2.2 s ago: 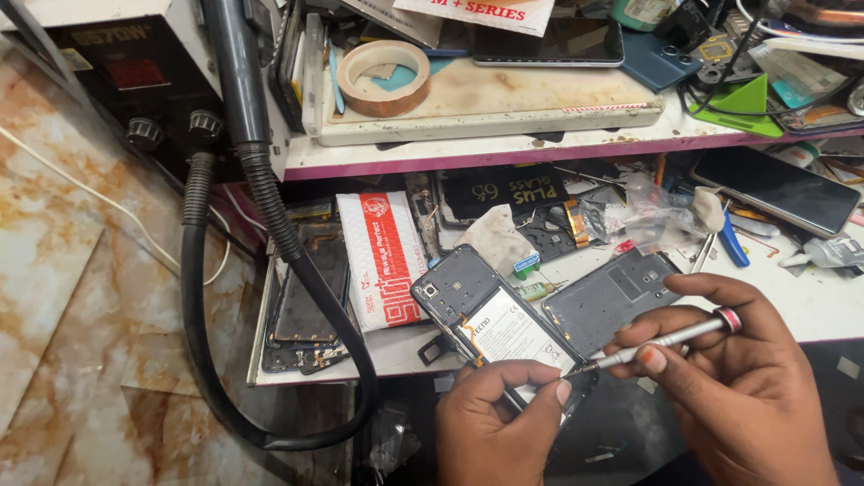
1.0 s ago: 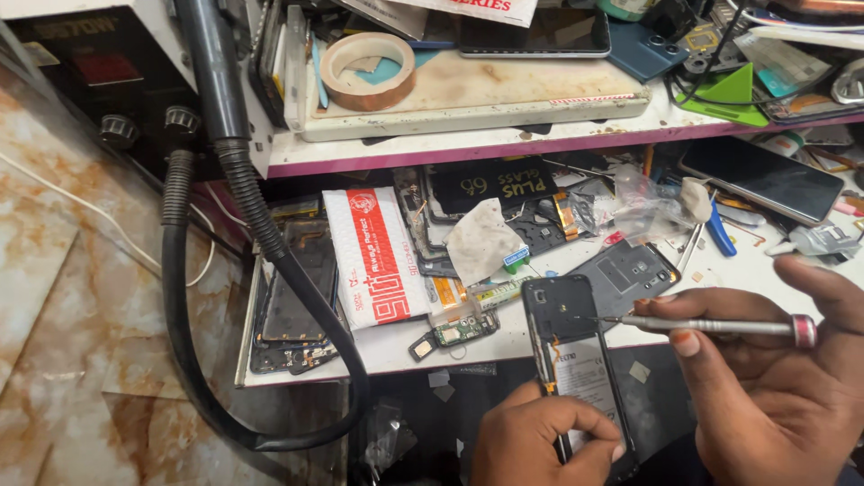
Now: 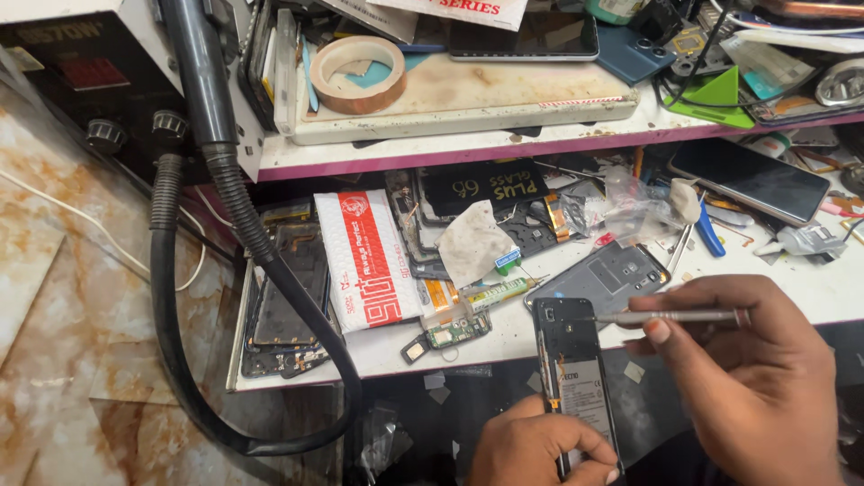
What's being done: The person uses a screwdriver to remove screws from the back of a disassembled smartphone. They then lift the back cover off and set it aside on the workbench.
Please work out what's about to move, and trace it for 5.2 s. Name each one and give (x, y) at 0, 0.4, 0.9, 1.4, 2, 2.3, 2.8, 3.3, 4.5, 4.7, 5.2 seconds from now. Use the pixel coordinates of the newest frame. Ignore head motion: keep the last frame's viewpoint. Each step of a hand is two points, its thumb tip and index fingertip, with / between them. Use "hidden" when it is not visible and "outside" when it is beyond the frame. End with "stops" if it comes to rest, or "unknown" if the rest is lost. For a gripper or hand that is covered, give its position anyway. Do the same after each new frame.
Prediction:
opened smartphone with white battery: (575, 389) (579, 393) (582, 393) (584, 392) (524, 343) (522, 342) (511, 338) (474, 321) (459, 323) stops
silver screwdriver with red cap: (668, 317) (669, 315) (679, 319) (674, 322) (680, 350) (682, 347) (654, 347) (665, 364) (598, 374) (596, 372) (583, 374)
right hand: (659, 326)/(675, 302) (653, 324)/(674, 289) (653, 322)/(679, 282) (642, 323)/(683, 275) (679, 343)/(742, 280) (679, 341)/(741, 275) (636, 364)/(707, 275) (640, 377)/(716, 285) (582, 394)/(602, 363) (577, 385)/(594, 356) (577, 382)/(585, 353)

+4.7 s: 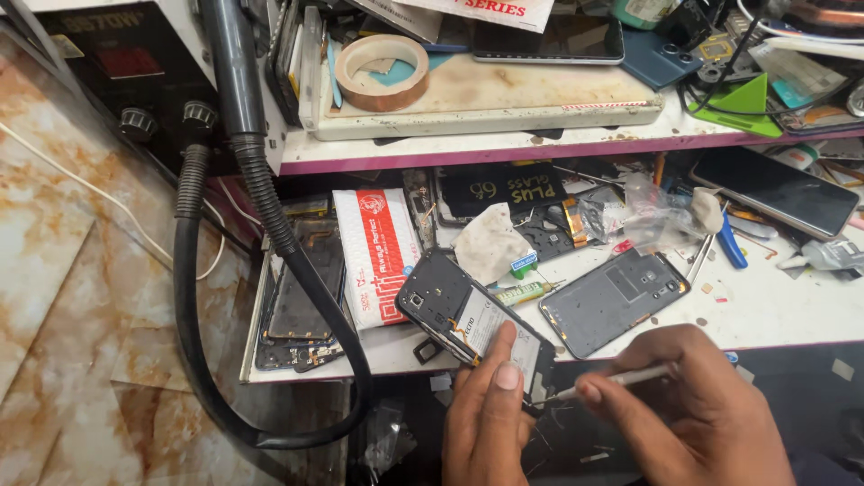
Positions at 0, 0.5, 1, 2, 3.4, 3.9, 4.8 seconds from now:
opened smartphone with white battery: (475, 324) (475, 325) (465, 327) (461, 330) (495, 338) (505, 339) (487, 334)
silver screwdriver with red cap: (614, 381) (601, 382) (597, 380) (582, 384) (657, 341) (645, 348) (696, 343)
left hand: (500, 374)/(505, 333) (505, 377)/(504, 334) (498, 383)/(494, 342) (492, 377)/(487, 338) (557, 393)/(543, 354) (568, 401)/(554, 373) (545, 399)/(530, 346)
right hand: (594, 393)/(613, 364) (594, 390)/(604, 361) (581, 397)/(596, 364) (572, 403)/(584, 360) (687, 335)/(680, 287) (670, 340)/(662, 293) (678, 354)/(748, 284)

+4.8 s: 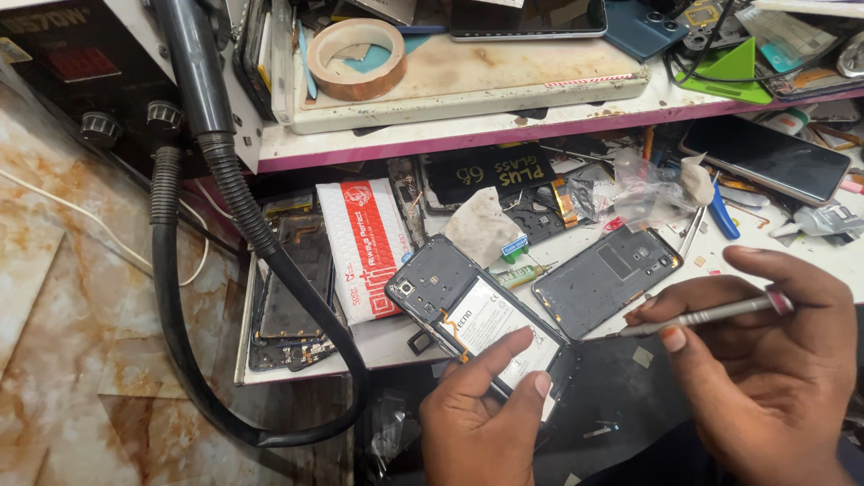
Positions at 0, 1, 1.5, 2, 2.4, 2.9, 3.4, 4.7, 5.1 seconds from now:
opened smartphone with white battery: (481, 321) (473, 324) (461, 329) (448, 338) (448, 336) (450, 337) (468, 335) (481, 339) (499, 342)
silver screwdriver with red cap: (691, 319) (633, 331) (637, 325) (638, 326) (639, 324) (627, 330) (718, 249) (750, 224) (679, 192)
left hand: (542, 383)/(525, 330) (530, 385)/(520, 337) (515, 391)/(506, 354) (501, 396)/(489, 357) (502, 392)/(487, 355) (506, 389)/(492, 353) (517, 387)/(507, 343) (526, 386)/(516, 335) (536, 388)/(497, 306)
right hand: (673, 331)/(743, 256) (617, 349)/(630, 323) (612, 345)/(624, 311) (595, 345)/(610, 303) (595, 348)/(607, 300) (587, 348)/(608, 302) (707, 255)/(719, 238) (743, 219)/(747, 186) (700, 254)/(707, 245)

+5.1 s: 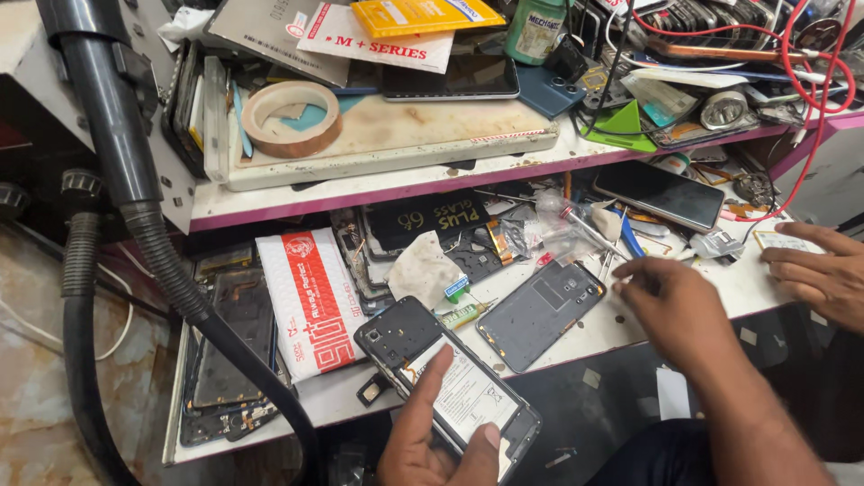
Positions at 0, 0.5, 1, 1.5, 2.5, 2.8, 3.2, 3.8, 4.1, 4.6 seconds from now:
opened smartphone with white battery: (447, 383) (445, 385) (427, 379) (428, 378) (437, 374) (439, 379) (444, 368) (408, 382) (464, 388) (423, 377)
dark phone back cover: (541, 312) (543, 305) (608, 318) (599, 313) (523, 351) (552, 283) (539, 294) (530, 339) (514, 358) (489, 388)
left hand: (484, 426)/(442, 348) (476, 425)/(399, 334) (468, 425)/(462, 378) (469, 421)/(464, 379) (487, 407)/(487, 401) (474, 412)/(468, 378) (462, 402)/(366, 348) (426, 390)/(411, 348) (471, 402)/(456, 354) (432, 396)/(410, 340)
right hand: (618, 281)/(624, 272) (605, 270)/(613, 281) (647, 244)/(642, 236) (644, 247)/(646, 238) (573, 365)/(503, 332) (548, 315)/(571, 251) (528, 334)/(548, 261) (559, 318)/(523, 328) (514, 399)/(493, 378) (460, 278)/(472, 268)

